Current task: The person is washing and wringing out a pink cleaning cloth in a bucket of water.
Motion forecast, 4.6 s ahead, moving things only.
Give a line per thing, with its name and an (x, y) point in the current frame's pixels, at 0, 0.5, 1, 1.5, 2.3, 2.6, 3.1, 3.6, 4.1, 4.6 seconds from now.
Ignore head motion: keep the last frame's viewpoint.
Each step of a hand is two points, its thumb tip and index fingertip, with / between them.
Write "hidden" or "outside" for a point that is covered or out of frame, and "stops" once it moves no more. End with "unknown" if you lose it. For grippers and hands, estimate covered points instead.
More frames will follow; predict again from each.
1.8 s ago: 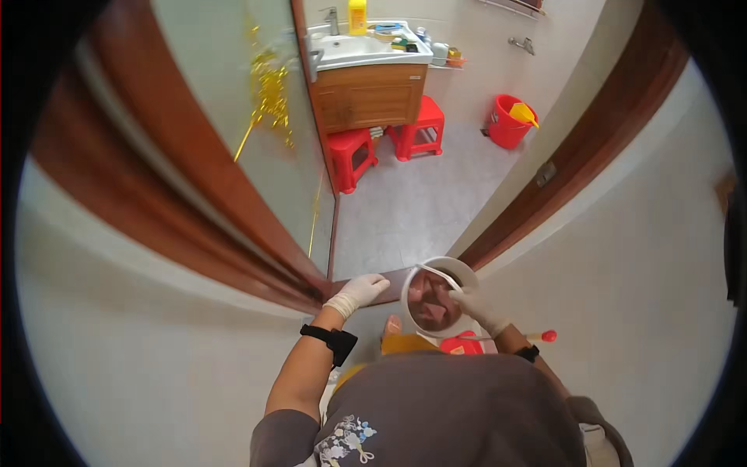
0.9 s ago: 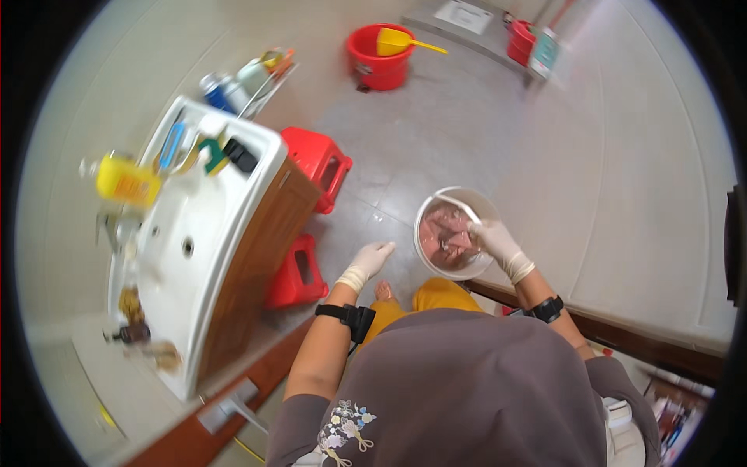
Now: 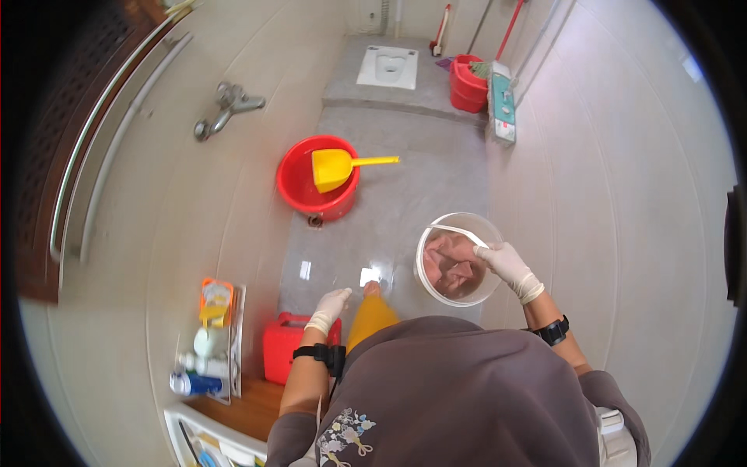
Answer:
white plastic bucket: (459, 259) (450, 145) (435, 80) (403, 69) (398, 72) (399, 79) stops
pink cleaning cloth: (453, 264) (453, 264) (453, 264) (453, 264) (453, 264) (401, 90) (400, 72) (402, 67) (400, 66) (409, 66)
left hand: (349, 289)/(352, 293) (348, 223)/(349, 231) (371, 220)/(376, 228) (355, 117)/(360, 126) (399, 85)/(402, 93) (405, 81)/(408, 88) (399, 75)/(403, 81) (410, 57)/(411, 60) (394, 63)/(394, 68) (402, 72)/(406, 75)
right hand: (475, 249)/(474, 258) (459, 141)/(462, 152) (439, 79)/(447, 89) (412, 72)/(416, 76) (406, 84)/(404, 89) (399, 95)/(397, 98) (411, 65)/(410, 66) (415, 72)/(410, 70) (414, 69)/(410, 67) (412, 58)/(410, 61)

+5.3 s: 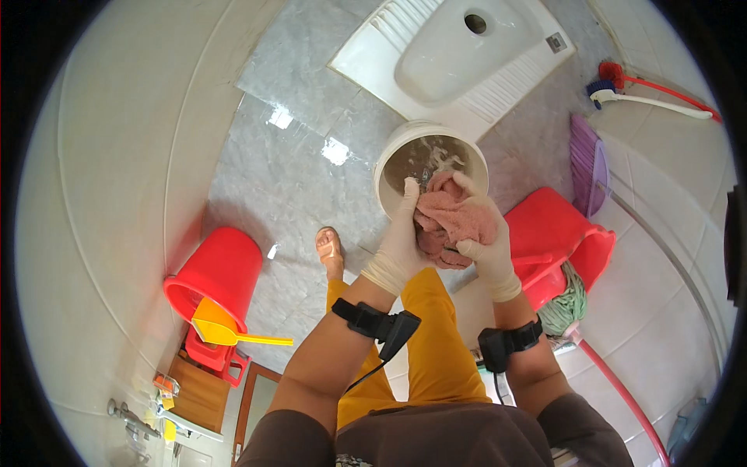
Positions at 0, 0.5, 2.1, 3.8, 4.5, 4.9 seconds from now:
white plastic bucket: (430, 172) (430, 172) (437, 175) (365, 40) (271, 181) (273, 158)
pink cleaning cloth: (452, 221) (463, 220) (331, 260) (333, 307) (310, 192) (274, 159)
left hand: (423, 187)/(448, 193) (452, 206)/(441, 209) (291, 255)/(295, 256) (289, 331)/(297, 326) (253, 257)/(259, 253) (245, 308)/(237, 302)
right hand: (458, 240)/(461, 194) (505, 205)/(470, 190) (427, 226)/(430, 219) (445, 70)/(436, 56) (309, 201)/(308, 194) (313, 170)/(308, 169)

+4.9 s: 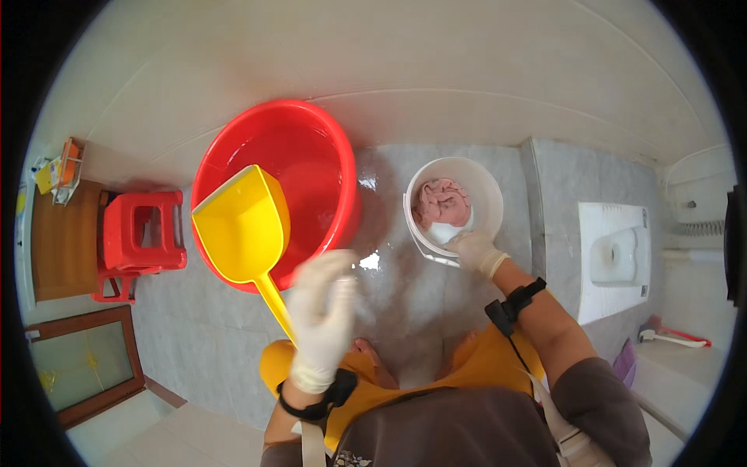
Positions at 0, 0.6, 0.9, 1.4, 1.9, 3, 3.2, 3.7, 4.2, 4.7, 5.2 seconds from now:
yellow water scoop: (246, 233) (269, 226) (277, 187) (279, 201) (260, 215) (517, 209) (529, 205) (514, 195) (433, 135) (281, 178) (270, 206)
left hand: (343, 278)/(339, 259) (314, 278)/(302, 259) (296, 261)/(279, 249) (309, 244)/(301, 247) (275, 245)/(252, 239) (280, 237)/(253, 226) (280, 237)/(254, 228) (281, 238)/(258, 229) (284, 234)/(268, 227) (281, 236)/(249, 227) (272, 244)/(228, 237)
right hand: (459, 254)/(451, 248) (350, 285)/(338, 290) (363, 261)/(361, 253) (355, 231)/(362, 223) (339, 278)/(344, 271) (567, 300)/(569, 291) (572, 296)/(574, 289) (565, 284)/(570, 269) (524, 259)/(526, 234) (352, 207)/(359, 197) (326, 242)/(336, 242)

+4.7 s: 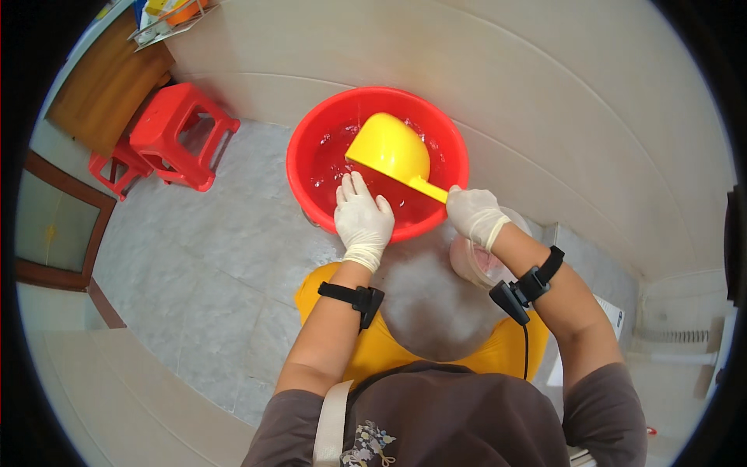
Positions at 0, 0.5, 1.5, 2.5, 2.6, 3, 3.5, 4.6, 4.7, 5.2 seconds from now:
white plastic bucket: (487, 251) (487, 251) (487, 251) (487, 251) (487, 251) (487, 251) (494, 246) (455, 287) stops
pink cleaning cloth: (484, 259) (484, 259) (484, 259) (484, 259) (484, 259) (484, 259) (484, 259) (452, 283) (443, 284) (458, 284)
yellow water scoop: (393, 154) (372, 169) (559, 230) (540, 243) (551, 223) (424, 154) (387, 170) stops
left hand: (377, 198)/(353, 175) (368, 200)/(336, 169) (367, 198)/(339, 167) (366, 198)/(342, 172) (370, 198)/(352, 175) (433, 286)/(432, 278) (449, 280)/(449, 272) (468, 250)/(471, 263) (448, 252)/(451, 261) (450, 271)/(459, 276)
right hand: (455, 204)/(460, 201) (429, 220)/(436, 224) (572, 321)/(573, 317) (571, 320)/(576, 313) (565, 313)/(570, 304) (424, 248)/(423, 249) (471, 276)/(476, 272) (456, 293)/(458, 286) (441, 286)/(444, 284) (464, 264)/(456, 267)

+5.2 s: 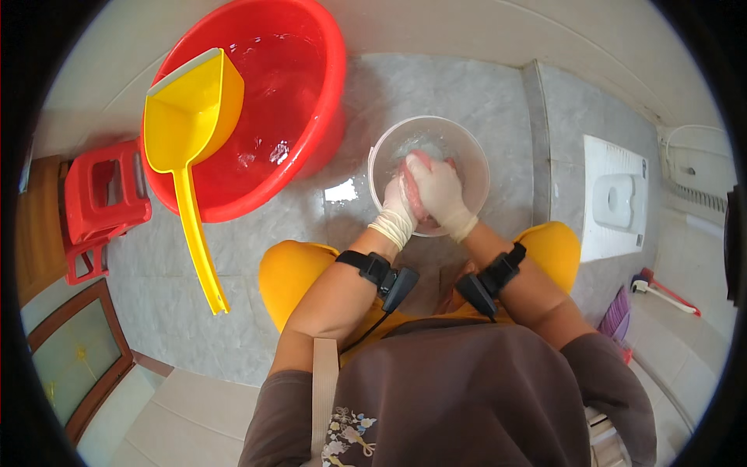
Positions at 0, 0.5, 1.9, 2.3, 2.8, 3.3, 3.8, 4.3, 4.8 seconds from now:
pink cleaning cloth: (417, 187) (446, 187) (452, 180) (448, 172) (436, 177) (484, 171) (592, 161) (431, 161) (458, 171)
left hand: (412, 163)/(427, 164) (433, 176)/(436, 171) (450, 164)/(439, 150) (415, 153)/(423, 140) (424, 176)/(422, 167) (489, 151)/(489, 148) unknown
right hand: (416, 155)/(412, 160) (443, 153)/(446, 160) (462, 177)/(459, 164) (464, 172)/(468, 151) (439, 186)/(437, 178) (484, 157)/(471, 149) (703, 170)/(690, 138) (444, 183)/(437, 183) (467, 165)/(460, 167)

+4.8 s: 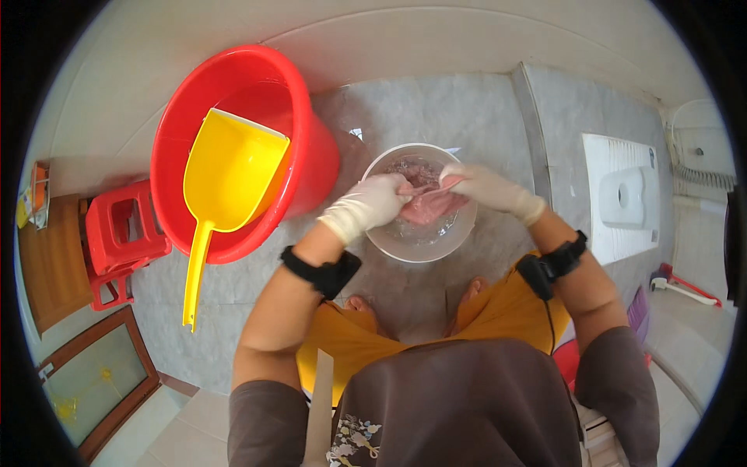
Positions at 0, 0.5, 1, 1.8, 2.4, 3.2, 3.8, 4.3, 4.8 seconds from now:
pink cleaning cloth: (428, 200) (488, 165) (446, 182) (428, 195) (463, 197) (497, 160) (396, 210) (382, 203) (393, 209)
left hand: (404, 201)/(403, 192) (339, 193)/(339, 130) (355, 183)/(361, 149) (388, 193)/(388, 194) (460, 200)/(465, 186) (397, 176)/(405, 163) (371, 174)/(398, 178) (377, 194)/(397, 183) (396, 198)/(405, 188)
right hand: (449, 188)/(443, 191) (678, 127)/(659, 106) (551, 148)/(519, 139) (484, 185)/(467, 184) (447, 203)/(418, 145) (579, 148)/(557, 101) (384, 203)/(383, 196) (370, 207)/(377, 194) (383, 208)/(382, 198)

